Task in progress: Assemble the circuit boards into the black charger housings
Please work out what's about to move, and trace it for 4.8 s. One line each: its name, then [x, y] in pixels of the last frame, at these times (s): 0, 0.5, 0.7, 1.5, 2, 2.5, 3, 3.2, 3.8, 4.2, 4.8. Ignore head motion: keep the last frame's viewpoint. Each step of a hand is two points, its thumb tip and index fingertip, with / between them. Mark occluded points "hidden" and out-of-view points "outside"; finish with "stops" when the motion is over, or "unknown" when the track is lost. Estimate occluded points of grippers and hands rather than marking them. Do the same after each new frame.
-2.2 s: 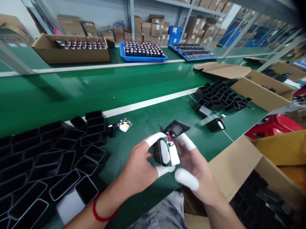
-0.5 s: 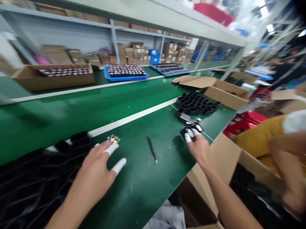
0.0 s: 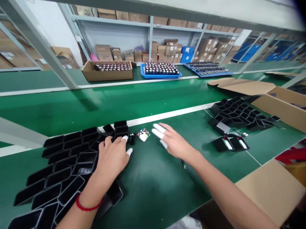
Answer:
black charger housing: [121, 137] [121, 132] [135, 136] [191, 161] [185, 160] [186, 160] [188, 160] [188, 160] [187, 161] stops
circuit board with white pad and plug cap: [144, 135] [152, 135] [176, 131] [223, 162] [203, 162] [200, 163] [201, 164] [199, 165] [199, 165] [198, 165] [196, 163]
left hand: [125, 148]/[125, 139] [125, 141]/[127, 143] [138, 142]/[140, 141] [192, 175]/[190, 147] [188, 179]/[192, 145] [190, 181]/[198, 145] [190, 180]/[202, 148] [191, 180]/[201, 147] [191, 181]/[202, 148] [190, 183]/[200, 148] [194, 181]/[195, 148]
right hand: [164, 141]/[153, 134] [147, 139]/[151, 135] [178, 134]/[168, 127] [236, 175]/[218, 144] [204, 179]/[225, 146] [199, 181]/[219, 146] [198, 182]/[219, 148] [197, 182]/[215, 147] [195, 182]/[215, 147] [195, 183]/[212, 146] [207, 186]/[215, 144]

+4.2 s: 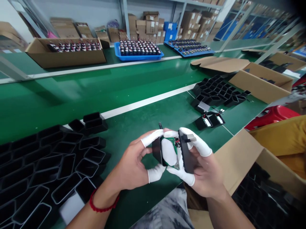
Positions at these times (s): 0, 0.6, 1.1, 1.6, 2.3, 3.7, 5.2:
black charger housing: [158, 151] [159, 149] [163, 147] [162, 148] [166, 149] [199, 153] [213, 125]
circuit board with white pad and plug cap: [170, 152] [169, 150] [168, 146] [167, 148] [172, 149] [203, 145] [219, 124]
left hand: [166, 170]/[171, 133] [170, 167]/[169, 134] [172, 166]/[165, 132] [169, 161]/[165, 132] [169, 159]/[167, 134] [198, 163]/[192, 140] unknown
right hand: [170, 169]/[183, 129] [179, 172]/[188, 127] [171, 152]/[165, 132] [172, 143]/[160, 137] [182, 147]/[170, 135] [211, 145]/[194, 145] [189, 145]/[187, 145]

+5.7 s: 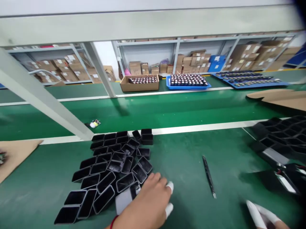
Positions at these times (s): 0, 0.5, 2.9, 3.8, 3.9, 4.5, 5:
black charger housing: hidden hidden [164, 184] [206, 182] [204, 181] [202, 180] [202, 182]
circuit board with white pad and plug cap: [95, 123] [95, 123] [180, 119] [255, 195] [252, 193] [239, 188] [240, 189]
left hand: [169, 205]/[169, 195] [151, 192]/[156, 179] [178, 192]/[178, 165] [230, 213]/[216, 165] [226, 209]/[216, 165] [214, 200]/[216, 167] [210, 199]/[215, 168]

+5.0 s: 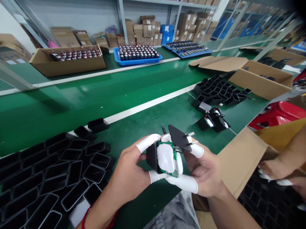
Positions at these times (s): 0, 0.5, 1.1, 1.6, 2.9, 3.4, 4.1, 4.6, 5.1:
black charger housing: [153, 156] [153, 157] [153, 157] [161, 154] [227, 144] [227, 116] stops
circuit board with white pad and plug cap: [167, 158] [167, 159] [164, 159] [166, 154] [235, 143] [230, 115] stops
left hand: [162, 167]/[162, 138] [163, 168]/[162, 138] [163, 169]/[160, 138] [170, 163]/[163, 138] [199, 175]/[197, 150] unknown
right hand: [166, 183]/[176, 141] [166, 184]/[174, 142] [163, 195]/[164, 138] [166, 153]/[159, 134] [234, 143]/[234, 135] [233, 113]/[234, 112] [184, 160]/[182, 159] [181, 149]/[179, 150] [232, 92]/[235, 86]

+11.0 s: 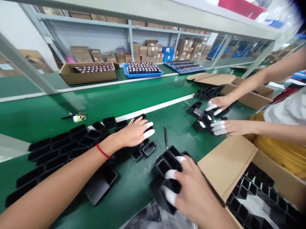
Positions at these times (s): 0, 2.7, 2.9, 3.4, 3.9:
bunch of black charger housings: [140, 132] [129, 120] stops
bunch of black charger housings: [168, 177] [150, 169] stops
black charger housing: hidden hidden [158, 137] [149, 137] [148, 136]
circuit board with white pad and plug cap: [79, 118] [171, 104] [189, 127] [167, 121] [164, 127]
right hand: [169, 190]/[168, 184] [188, 115]/[175, 106] [205, 137]/[183, 118] [193, 142]/[188, 108] [184, 151]/[189, 108]

